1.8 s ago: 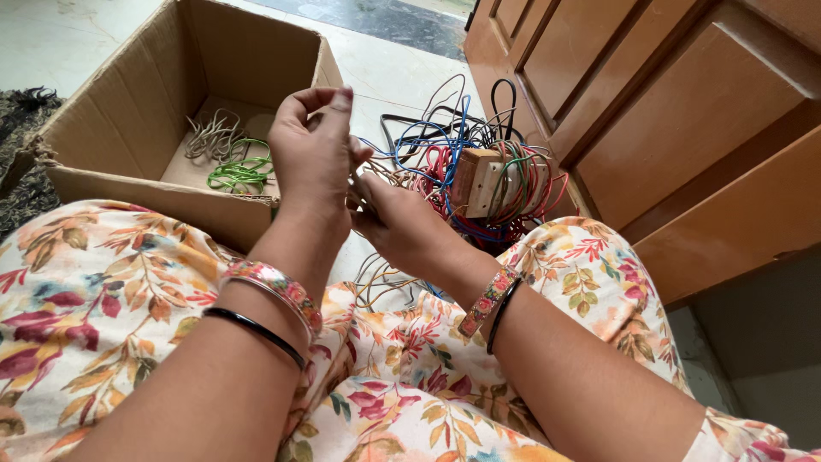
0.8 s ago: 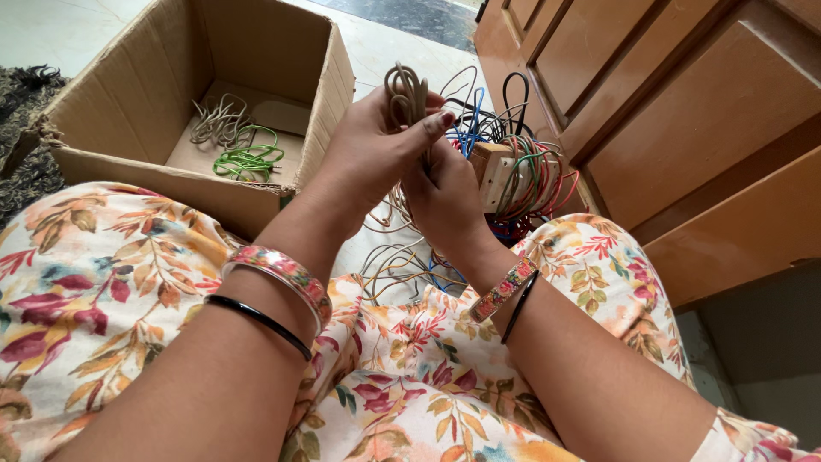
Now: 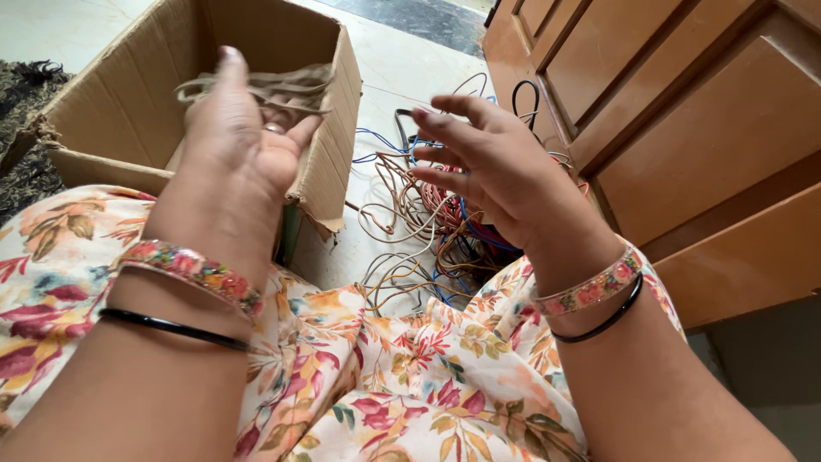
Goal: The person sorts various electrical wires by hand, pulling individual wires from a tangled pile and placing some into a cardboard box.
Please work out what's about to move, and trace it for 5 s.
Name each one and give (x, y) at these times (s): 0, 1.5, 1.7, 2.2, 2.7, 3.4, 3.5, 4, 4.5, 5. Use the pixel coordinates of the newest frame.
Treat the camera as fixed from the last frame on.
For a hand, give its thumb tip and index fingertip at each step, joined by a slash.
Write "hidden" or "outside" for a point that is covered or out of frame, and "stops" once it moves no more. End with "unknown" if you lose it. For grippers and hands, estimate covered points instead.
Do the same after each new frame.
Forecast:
coiled beige cable with red and yellow plugs: (263, 90) (238, 191) stops
long kinked brown wire: (404, 193) (402, 185) (398, 187) (422, 173) (463, 206) (480, 172) (467, 172) (458, 156) (466, 140) (457, 112)
tangle of multicolored wires with wooden socket block: (455, 212) (455, 212) (455, 212) (455, 212) (499, 213) (489, 212) (483, 213) (472, 211) (477, 240) (474, 207)
left hand: (224, 45)/(260, 57) (364, 171)/(360, 196) (372, 168)/(364, 193) (399, 143)/(409, 166) (469, 179)/(480, 175) (444, 197)/(418, 171) (442, 203)/(417, 190) (409, 148)/(416, 151) (456, 111)/(460, 121) (385, 175)/(354, 161)
right hand: (430, 112)/(420, 110) (360, 233)/(375, 248) (368, 245)/(377, 255) (439, 164)/(442, 159) (510, 171)/(500, 180) (545, 100)/(521, 102) (535, 97)/(505, 91) (522, 123)/(499, 128) (449, 178)/(455, 139) (535, 106)/(515, 107)

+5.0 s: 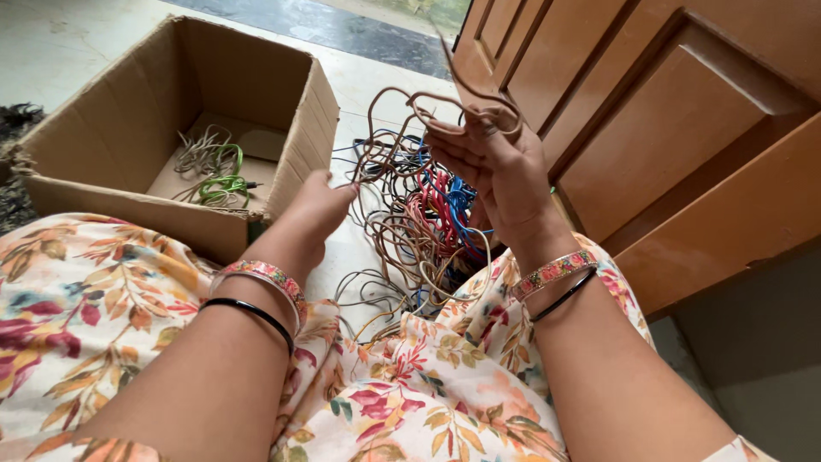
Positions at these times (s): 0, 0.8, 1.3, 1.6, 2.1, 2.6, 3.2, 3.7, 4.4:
left hand: (356, 190)/(328, 179) (356, 153)/(355, 162) (351, 143)/(353, 148) (367, 144)/(362, 152) (365, 147)/(365, 160) (375, 142)/(373, 163) (395, 168)/(380, 170) (390, 168)/(375, 178) (355, 130)/(359, 151)
right hand: (480, 114)/(464, 117) (463, 137)/(451, 117) (423, 156)/(411, 164) (420, 159)/(404, 165) (410, 166)/(417, 168) (372, 198)/(359, 206) (424, 141)/(425, 147) (424, 151)/(426, 155) (416, 187)/(408, 178)

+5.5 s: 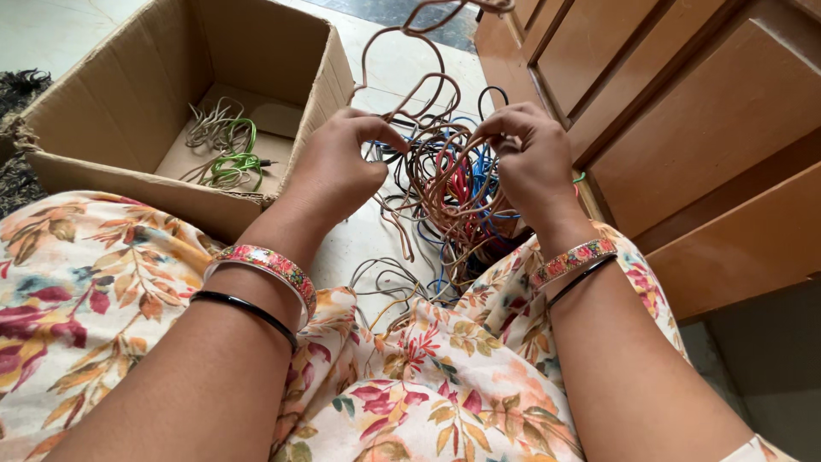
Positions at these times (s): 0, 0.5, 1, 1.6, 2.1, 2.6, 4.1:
long kinked brown wire: (410, 115) (407, 136) (399, 141) (392, 129) (397, 135) (401, 138) (394, 144)
long beige wire: hidden (402, 235) (354, 204) (336, 169) (331, 167) (422, 177) (399, 179)
tangle of multicolored wires with wooden socket block: (462, 186) (462, 188) (467, 186) (470, 191) (476, 202) stops
left hand: (374, 166)/(404, 148) (414, 221)/(418, 207) (414, 243)/(407, 223) (388, 173)/(396, 171) (399, 186)/(405, 182) (424, 195)/(423, 183) (398, 196)/(390, 174)
right hand: (502, 143)/(477, 132) (493, 132)/(477, 129) (501, 121)/(493, 118) (492, 142)/(478, 137) (444, 171)/(429, 167) (443, 189)/(478, 201) (436, 146)/(427, 135)

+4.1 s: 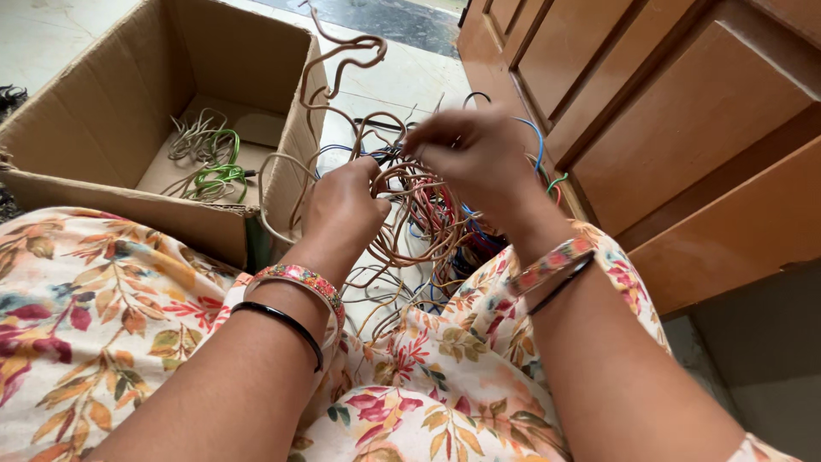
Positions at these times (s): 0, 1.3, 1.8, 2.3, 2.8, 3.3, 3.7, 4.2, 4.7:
long kinked brown wire: (378, 151) (368, 167) (380, 158) (374, 163) (387, 160) stops
long beige wire: (385, 186) (462, 124) (488, 125) (506, 145) (506, 122) (511, 125) (525, 165) (518, 148) (521, 168)
tangle of multicolored wires with wooden socket block: (462, 212) (456, 200) (466, 202) (464, 199) (466, 195) (464, 200) (468, 197) (468, 190) (473, 189)
left hand: (385, 202)/(376, 180) (353, 176)/(347, 168) (382, 167)/(382, 164) (366, 170)/(367, 164) (395, 166)/(386, 161) (400, 161)/(397, 158) (405, 167)/(405, 158) (385, 172)/(391, 159) (396, 165)/(405, 152)
right hand: (419, 153)/(410, 142) (518, 89)/(527, 94) (412, 169)/(407, 176) (410, 188)/(411, 191) (402, 164)/(402, 162) (407, 173)/(409, 174) (404, 166)/(407, 162) (404, 179)/(405, 172) (402, 177)/(407, 170)

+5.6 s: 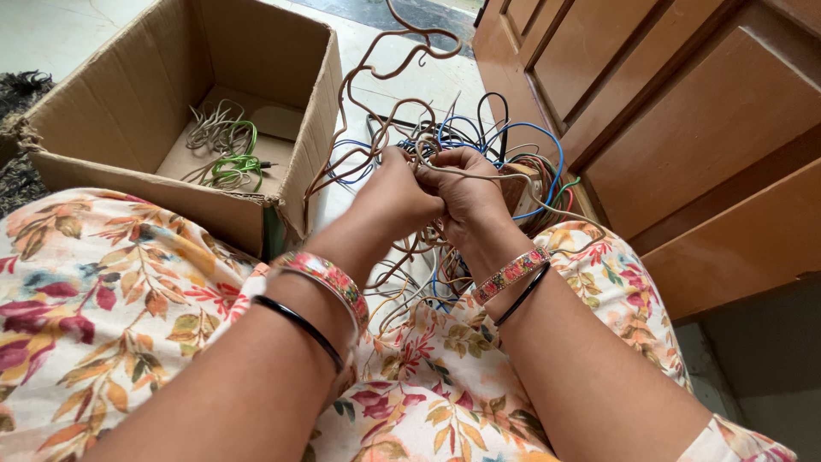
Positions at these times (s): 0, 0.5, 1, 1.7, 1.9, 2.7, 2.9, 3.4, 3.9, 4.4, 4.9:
long kinked brown wire: (404, 148) (384, 174) (394, 236) (399, 246) (399, 246) (399, 246) (399, 246) (399, 246) (399, 246) (408, 216) (426, 201)
long beige wire: (520, 180) (569, 151) (445, 199) (453, 105) (455, 80) (457, 15) (406, 46) (421, 69) (383, 109) (384, 153) (378, 155)
tangle of multicolored wires with wooden socket block: (488, 190) (485, 213) (485, 213) (485, 213) (485, 213) (485, 213) (485, 213) (485, 213) (485, 213) (485, 179) (482, 184)
left hand: (441, 205)/(400, 165) (385, 187)/(387, 166) (380, 86)/(398, 133) (456, 82)/(437, 115) (449, 35)/(439, 45) (441, 120)/(395, 65) (456, 151)/(415, 108) (440, 165)/(437, 142) (408, 100)/(408, 108) outside/(401, 9) outside
right hand: (421, 164)/(438, 155) (492, 125)/(507, 113) (391, 142)/(364, 137) (488, 97)/(470, 58) (498, 117)/(526, 55) (516, 102)/(493, 107) (476, 113)/(449, 117) (477, 108)/(465, 101) (519, 167)/(522, 172) (523, 113)/(529, 87) (476, 119)/(464, 123)

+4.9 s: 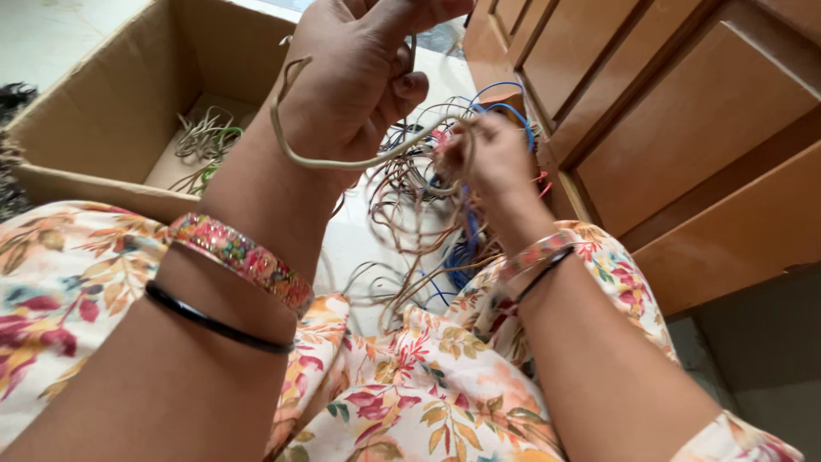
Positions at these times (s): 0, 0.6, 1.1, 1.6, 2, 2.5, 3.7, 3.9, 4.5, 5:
long kinked brown wire: (410, 205) (373, 115) (374, 168) (355, 199) (374, 206) (606, 43) (482, 87) (484, 83) (425, 115) (406, 139)
long beige wire: (359, 160) (379, 124) (408, 71) (424, 93) (421, 97) (424, 84) (364, 101) (363, 100) (356, 127) (335, 135)
tangle of multicolored wires with wooden socket block: (468, 186) (456, 210) (456, 210) (465, 192) (462, 200) (455, 195) (454, 192) (455, 194) (451, 197) (446, 204)
left hand: outside (359, 78)/(428, 132) (369, 25)/(412, 21) (403, 50)/(459, 41) (406, 36)/(468, 23) outside (366, 43)/(393, 40) (364, 40)/(392, 38) (371, 48)/(388, 53) (345, 84)/(359, 83)
right hand: (463, 121)/(451, 124) (428, 50)/(413, 52) (440, 125)/(440, 123) (394, 111)/(405, 112) (437, 129)/(438, 120) (615, 66)/(630, 68) (529, 121)/(540, 113) (516, 119)/(538, 108) (475, 157)/(483, 117) (453, 180)/(449, 133)

